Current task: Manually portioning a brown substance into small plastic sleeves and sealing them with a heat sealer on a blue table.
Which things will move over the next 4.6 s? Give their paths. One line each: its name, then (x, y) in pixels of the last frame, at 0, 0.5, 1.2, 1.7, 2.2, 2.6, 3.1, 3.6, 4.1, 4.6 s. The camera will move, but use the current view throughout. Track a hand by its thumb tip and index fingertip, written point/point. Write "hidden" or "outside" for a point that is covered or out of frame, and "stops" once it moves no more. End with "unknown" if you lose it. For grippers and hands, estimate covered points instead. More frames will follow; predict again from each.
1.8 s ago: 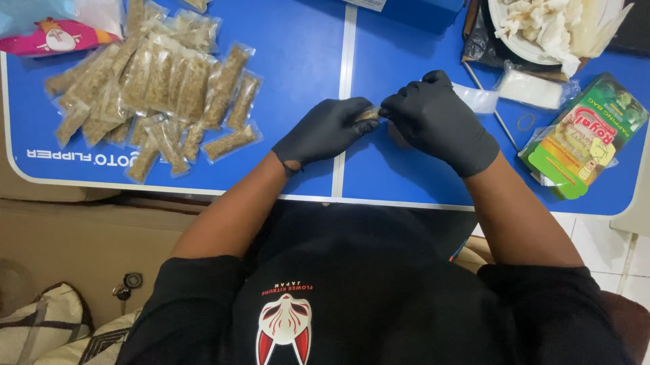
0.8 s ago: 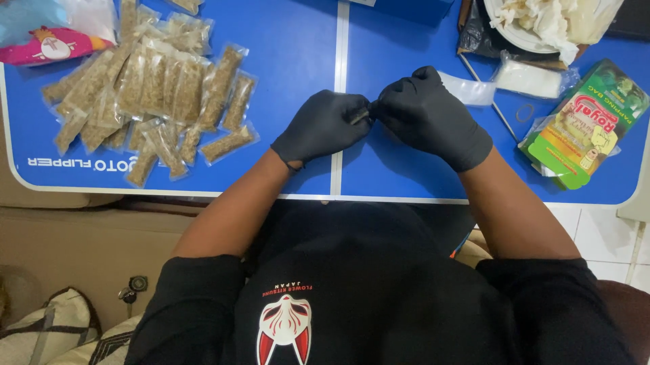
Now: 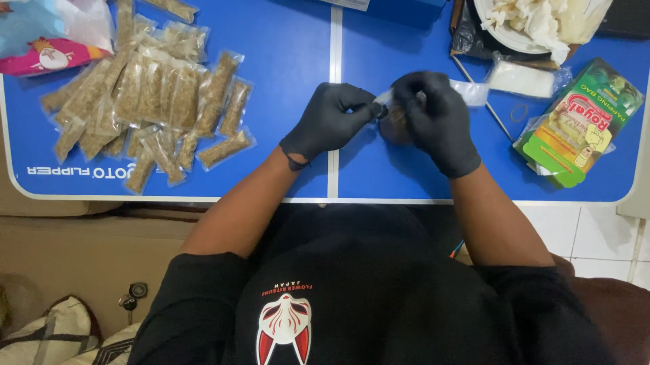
small clear plastic sleeve of brown filling: (378, 103) (362, 99) (382, 106) (375, 115) (378, 117) (384, 114) (383, 116) (375, 121) (379, 133) (374, 140)
piping bag of brown paste: (400, 118) (462, 65) stops
left hand: (380, 103)/(383, 109) (367, 79)/(380, 72) (396, 104)/(403, 87) (389, 109)/(394, 96) (394, 121)/(398, 85) (391, 138)/(386, 94) (384, 141)/(392, 126) (380, 134)/(386, 117) (382, 148)/(390, 132) (385, 151)/(389, 142)
right hand: (398, 88)/(400, 85) (526, 14)/(523, 20) (367, 120)/(366, 114) (367, 127)/(362, 125) (370, 129)/(366, 125) (386, 114)/(382, 107) (385, 105)/(388, 89) (378, 102)/(377, 95) (389, 107)/(383, 93) (387, 113)/(374, 108)

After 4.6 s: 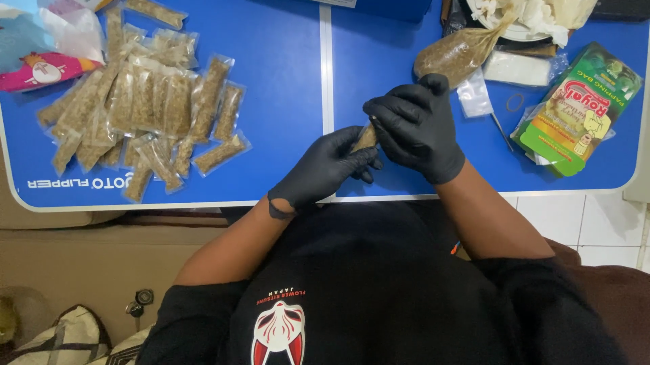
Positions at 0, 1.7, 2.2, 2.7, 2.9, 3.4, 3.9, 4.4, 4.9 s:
small clear plastic sleeve of brown filling: (366, 139) (350, 21) outside outside outside outside outside outside outside
blue heat sealer with hinged lever: (345, 5) hidden hidden outside outside outside outside outside outside
left hand: (377, 149)/(381, 140) (357, 44)/(363, 39) outside outside/(356, 0) outside/(354, 5) outside outside outside/(345, 1) (340, 0)/(345, 8)

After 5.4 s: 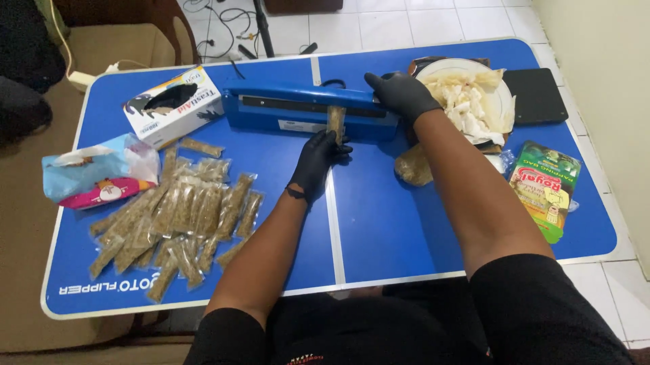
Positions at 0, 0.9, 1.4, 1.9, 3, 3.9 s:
right hand: (356, 71)/(379, 91) (369, 94)/(369, 82) (368, 84)/(374, 87) (366, 77)/(377, 89) stops

